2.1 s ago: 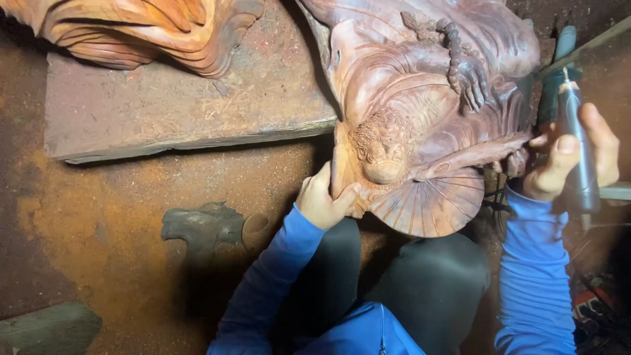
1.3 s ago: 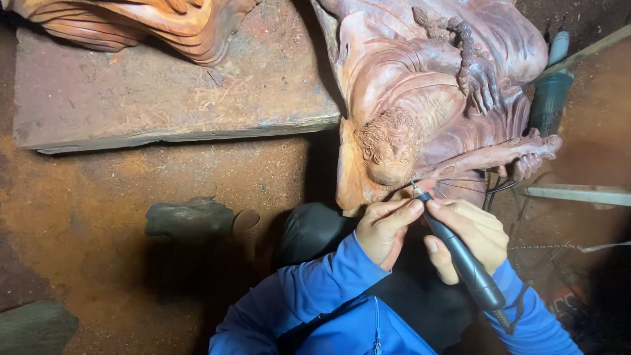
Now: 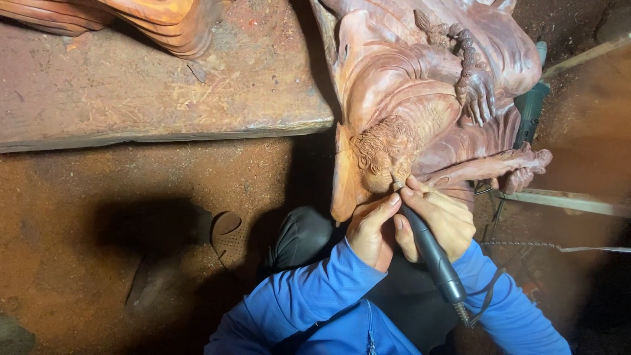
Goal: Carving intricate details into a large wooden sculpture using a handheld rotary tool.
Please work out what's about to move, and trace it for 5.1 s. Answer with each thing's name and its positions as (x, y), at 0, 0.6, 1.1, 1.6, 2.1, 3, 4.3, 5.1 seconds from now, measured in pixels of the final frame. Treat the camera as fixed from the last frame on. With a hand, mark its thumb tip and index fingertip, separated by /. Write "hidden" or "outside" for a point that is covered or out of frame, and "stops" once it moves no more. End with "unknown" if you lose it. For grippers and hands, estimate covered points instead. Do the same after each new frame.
dark handheld rotary carving tool: (432, 251) (421, 251) (411, 259) (397, 246) (460, 268) (465, 239) (543, 273) (438, 242)
large wooden sculpture of a robed figure: (429, 104) (429, 104) (429, 104) (429, 104) (429, 104) (429, 104) (425, 93) (428, 81)
left hand: (399, 194)/(405, 195) (405, 186)/(412, 189) (389, 202)/(409, 192) (382, 194)/(410, 190) (422, 218)/(434, 195) (413, 188)/(423, 189) (407, 249)/(448, 227) (409, 199)/(418, 191)
right hand: (398, 215)/(403, 193) (397, 209)/(401, 192) (371, 250)/(409, 203) (378, 240)/(381, 223) (435, 266)/(448, 222) (422, 201)/(421, 181) (515, 238)/(547, 223) (425, 253)/(429, 236)

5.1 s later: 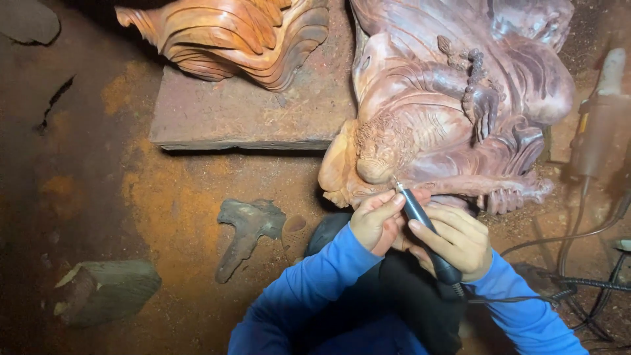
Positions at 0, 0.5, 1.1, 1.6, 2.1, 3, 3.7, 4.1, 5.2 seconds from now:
dark handheld rotary carving tool: (428, 237) (420, 225) (439, 245) (437, 218) (448, 195) (446, 187) (452, 206) (436, 205) (429, 206)
left hand: (404, 196)/(419, 193) (394, 183)/(410, 181) (407, 204)/(428, 201) (413, 174)/(428, 174) (408, 165)/(418, 169) (369, 303)/(378, 314) (412, 173)/(424, 169) (404, 166)/(420, 167) (399, 165)/(411, 170)
right hand: (411, 243)/(408, 222) (402, 230)/(396, 212) (416, 253)/(421, 230) (403, 196)/(417, 179) (401, 164)/(408, 151) (430, 158)/(445, 137) (417, 164)/(425, 151) (389, 166)/(396, 155) (381, 165)/(386, 154)

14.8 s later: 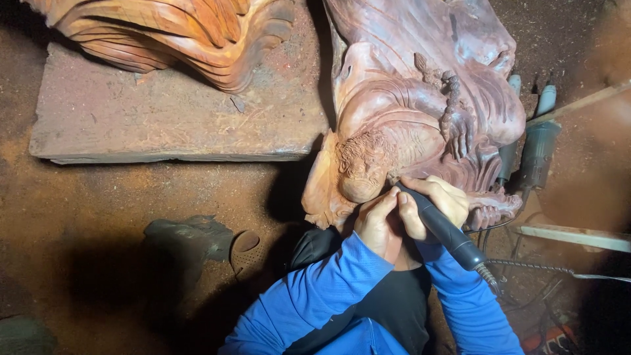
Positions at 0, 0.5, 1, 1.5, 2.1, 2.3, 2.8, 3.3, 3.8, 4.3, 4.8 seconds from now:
dark handheld rotary carving tool: (442, 227) (440, 225) (440, 231) (436, 228) (434, 227) (436, 229) (437, 225) (434, 226) (434, 233) (429, 231) (435, 248)
left hand: (399, 188)/(405, 199) (399, 189)/(405, 196) (397, 194)/(406, 199) (394, 191)/(404, 192) (393, 190)/(400, 190) (396, 192)/(401, 191) (396, 189)/(402, 189) (395, 188)/(403, 189) (400, 188)/(408, 192) (395, 194)/(401, 196) (399, 205)/(403, 202)
right hand: (397, 190)/(396, 179) (396, 189)/(398, 179) (394, 192)/(397, 181) (393, 192)/(395, 180) (394, 190)/(395, 178) (395, 191)/(397, 179) (396, 187)/(399, 176) (395, 186)/(397, 176) (397, 199)/(398, 182) (395, 199)/(396, 182) (405, 235)/(403, 201)

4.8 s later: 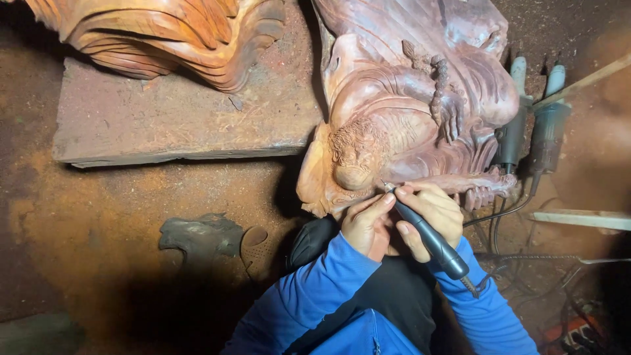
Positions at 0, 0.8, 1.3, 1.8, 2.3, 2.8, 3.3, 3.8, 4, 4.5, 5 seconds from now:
dark handheld rotary carving tool: (431, 235) (416, 238) (414, 240) (415, 239) (419, 240) (411, 238) (418, 239) (417, 221) (412, 220) (413, 215) (412, 214)
left hand: (396, 194)/(400, 190) (376, 194)/(384, 191) (369, 194)/(379, 188) (374, 195)/(381, 192) (383, 193)/(390, 194) (372, 194)/(380, 192) (383, 191)/(390, 189) (392, 180)/(400, 177) (385, 178)/(396, 175) stops
right hand: (396, 223)/(393, 189) (395, 224)/(390, 197) (397, 222)/(393, 194) (394, 222)/(390, 195) (394, 220)/(391, 195) (390, 217)/(389, 192) (397, 248)/(406, 201) (396, 223)/(396, 190) (390, 218)/(391, 188) (391, 213)/(391, 185) (392, 210)/(392, 183)

